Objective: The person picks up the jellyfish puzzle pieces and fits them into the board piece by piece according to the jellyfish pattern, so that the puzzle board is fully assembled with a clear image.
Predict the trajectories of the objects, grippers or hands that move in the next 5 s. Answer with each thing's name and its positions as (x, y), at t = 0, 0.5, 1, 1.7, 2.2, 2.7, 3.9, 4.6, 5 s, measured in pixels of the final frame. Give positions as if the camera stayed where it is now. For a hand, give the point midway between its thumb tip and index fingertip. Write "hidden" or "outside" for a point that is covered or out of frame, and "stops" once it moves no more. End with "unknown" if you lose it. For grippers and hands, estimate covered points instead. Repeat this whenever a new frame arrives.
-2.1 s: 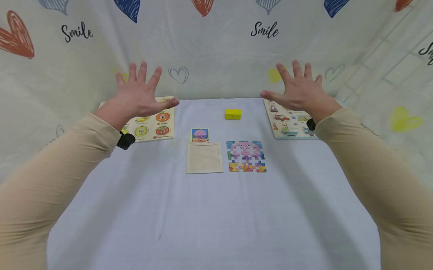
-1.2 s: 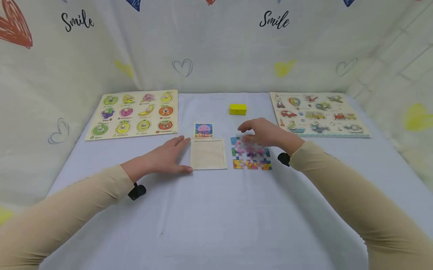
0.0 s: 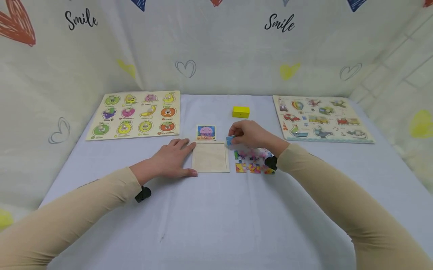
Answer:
blue corner jigsaw piece with pink patch: (231, 141) (206, 150) (201, 148) stops
pink jigsaw piece with jellyfish face: (252, 146) (252, 146) (252, 146) (252, 146) (252, 146) (252, 146) (236, 141) (208, 148) (208, 149)
right hand: (236, 142) (211, 148) (210, 147) (211, 150) (219, 144) (254, 137) (245, 140) (217, 147) (217, 147)

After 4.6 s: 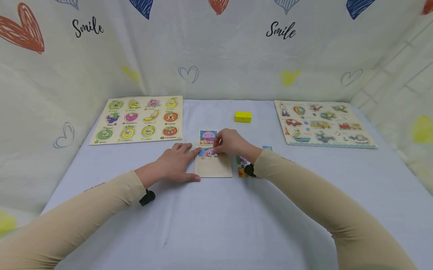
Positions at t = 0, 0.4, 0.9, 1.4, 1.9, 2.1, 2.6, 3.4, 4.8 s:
blue corner jigsaw piece: (267, 149) (267, 149) (267, 149) (267, 149) (267, 149) (267, 149) (267, 149) hidden (256, 140)
right hand: (219, 151) (219, 151) (216, 152) (216, 152) (217, 151) (219, 151) (222, 157) (253, 143) (261, 143)

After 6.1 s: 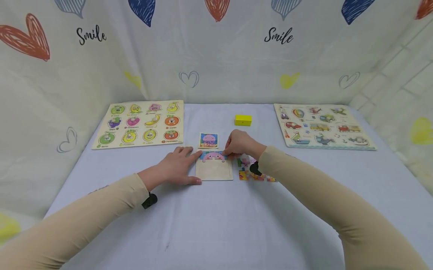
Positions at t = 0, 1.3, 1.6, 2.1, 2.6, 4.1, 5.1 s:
green and pink edge jigsaw piece: (241, 163) (241, 163) (242, 163) (240, 160) (211, 162) (203, 162) (204, 163)
right hand: (230, 153) (247, 156) (250, 162) (248, 159) (220, 160) (216, 169) (220, 169)

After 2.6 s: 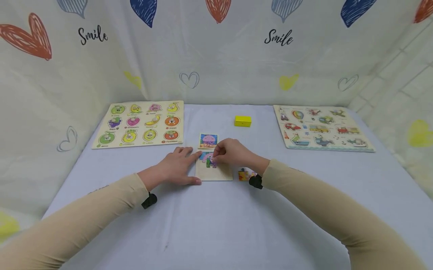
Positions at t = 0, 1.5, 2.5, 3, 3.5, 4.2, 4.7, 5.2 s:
pink jigsaw piece with tentacles: (257, 164) (257, 164) (257, 164) (257, 164) (257, 163) (255, 163) (235, 157) (214, 164)
right hand: (220, 160) (215, 169) (220, 169) (258, 154) (259, 164) (259, 163) (240, 156) (219, 161)

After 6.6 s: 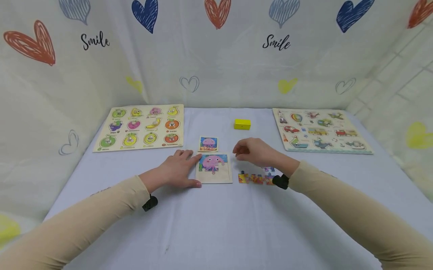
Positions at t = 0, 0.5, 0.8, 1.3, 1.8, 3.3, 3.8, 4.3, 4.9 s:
pink and blue edge jigsaw piece: (269, 169) (269, 169) (268, 166) (252, 160) (223, 166) stops
right hand: (241, 157) (275, 165) (276, 168) (260, 160) (230, 163) (229, 164) (239, 165) (248, 177) (243, 173)

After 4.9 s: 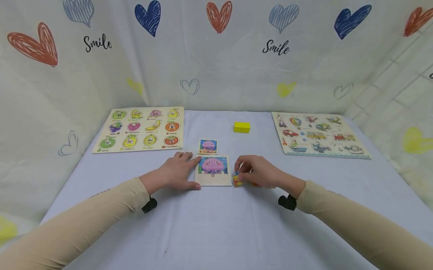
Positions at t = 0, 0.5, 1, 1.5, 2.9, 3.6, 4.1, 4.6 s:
yellow-orange corner jigsaw piece: (237, 180) (209, 176) (202, 178) stops
right hand: (243, 176) (215, 172) (208, 175) (213, 171) (215, 185) (231, 172) (263, 180) (264, 184)

